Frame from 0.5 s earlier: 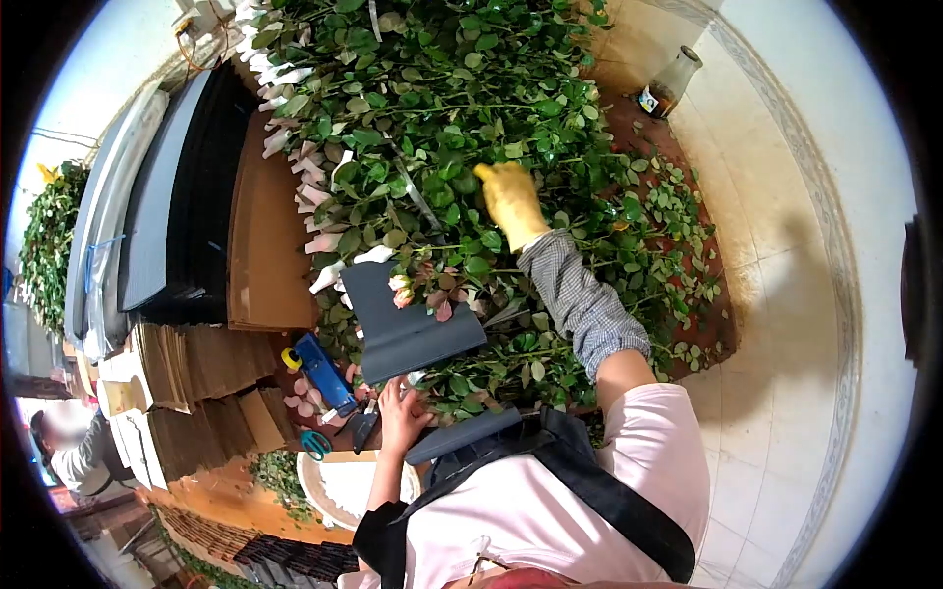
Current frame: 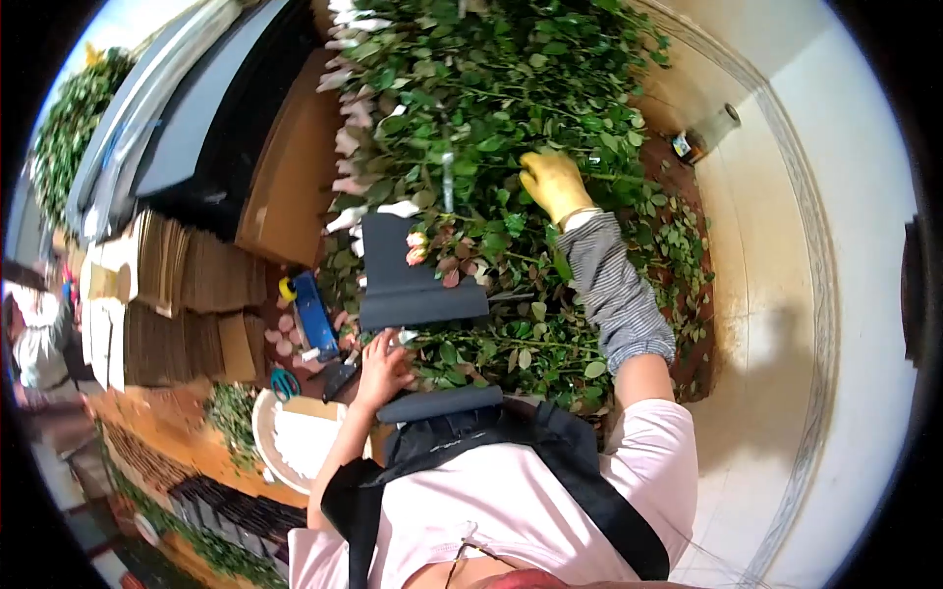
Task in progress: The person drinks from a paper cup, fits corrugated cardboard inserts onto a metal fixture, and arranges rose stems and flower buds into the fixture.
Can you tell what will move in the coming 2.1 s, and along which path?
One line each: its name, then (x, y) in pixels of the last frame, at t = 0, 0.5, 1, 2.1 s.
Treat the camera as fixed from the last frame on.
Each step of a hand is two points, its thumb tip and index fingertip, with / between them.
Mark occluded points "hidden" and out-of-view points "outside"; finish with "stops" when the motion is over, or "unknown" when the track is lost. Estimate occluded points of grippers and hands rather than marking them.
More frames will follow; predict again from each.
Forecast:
long leafy rose stem with sleeved bud: (533, 162) (501, 169) (496, 155) (504, 340)
right hand: (525, 176)/(528, 168) (497, 179)/(500, 175) (510, 162)/(510, 154) (562, 353)/(556, 342)

